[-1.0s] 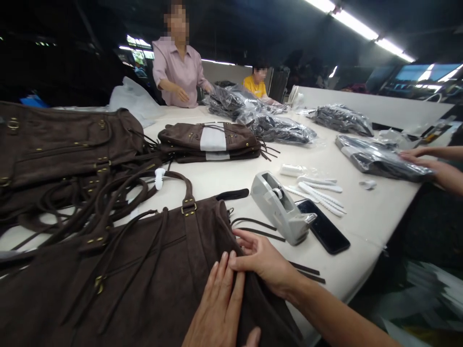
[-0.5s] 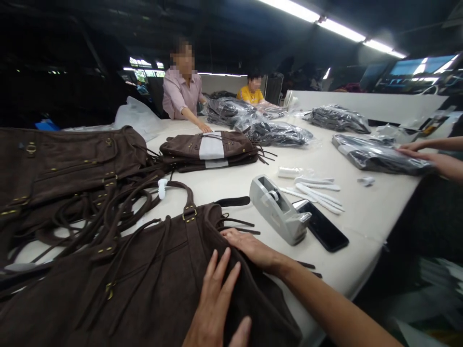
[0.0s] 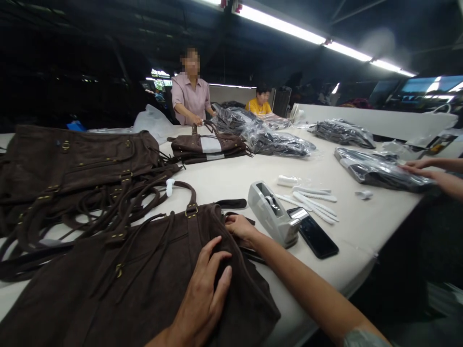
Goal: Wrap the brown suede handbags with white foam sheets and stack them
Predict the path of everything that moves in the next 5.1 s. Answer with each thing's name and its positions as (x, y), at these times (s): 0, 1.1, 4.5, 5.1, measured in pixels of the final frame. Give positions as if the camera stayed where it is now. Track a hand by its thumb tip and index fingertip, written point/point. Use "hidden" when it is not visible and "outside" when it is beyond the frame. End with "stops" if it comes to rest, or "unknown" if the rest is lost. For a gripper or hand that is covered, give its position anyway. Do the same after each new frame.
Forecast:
brown suede handbag: (145, 280) (143, 296) (152, 292) (150, 288)
left hand: (225, 267)/(231, 257) (203, 228)/(201, 213) (239, 227)/(235, 219) (238, 229)/(223, 210)

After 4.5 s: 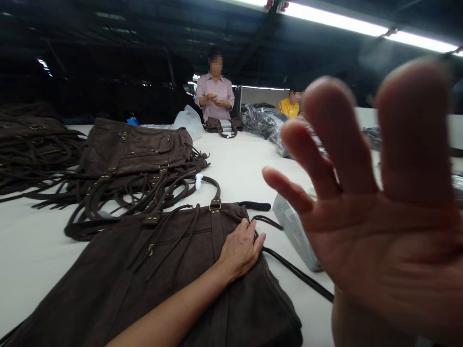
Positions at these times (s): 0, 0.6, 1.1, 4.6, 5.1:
brown suede handbag: (174, 280) (173, 275) (182, 272) (134, 305) (76, 333)
left hand: (263, 234)/(258, 224) (261, 236)/(247, 212) (271, 248)/(250, 216) unknown

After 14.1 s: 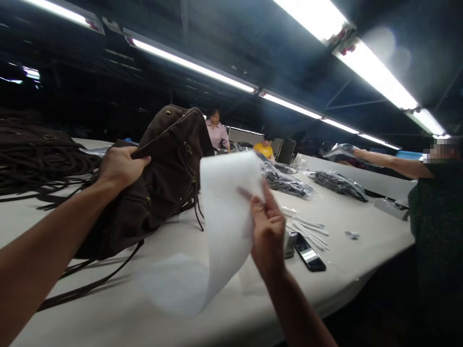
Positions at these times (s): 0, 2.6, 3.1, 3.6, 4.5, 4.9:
brown suede handbag: (156, 178) hidden (189, 250) (197, 247) (204, 258) (203, 266)
white foam sheet: (221, 222) hidden hidden outside outside outside

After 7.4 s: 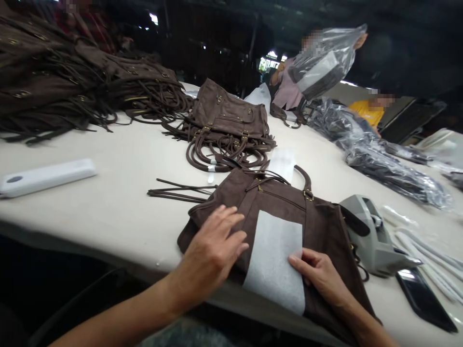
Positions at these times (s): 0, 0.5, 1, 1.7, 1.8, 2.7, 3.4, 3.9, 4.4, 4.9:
brown suede handbag: (271, 236) (266, 232) (263, 230) stops
white foam sheet: (276, 258) (270, 260) (276, 248) (272, 252) (274, 250) (282, 229) (272, 239) (285, 235) (275, 238) (276, 234)
right hand: (289, 258)/(290, 268) (288, 243)/(296, 261) (292, 240)/(296, 257) (295, 246)/(297, 259) (296, 248)/(299, 257) (291, 202)/(289, 198) (283, 249)/(272, 235) (304, 235)/(295, 225) (281, 254)/(285, 267) unknown

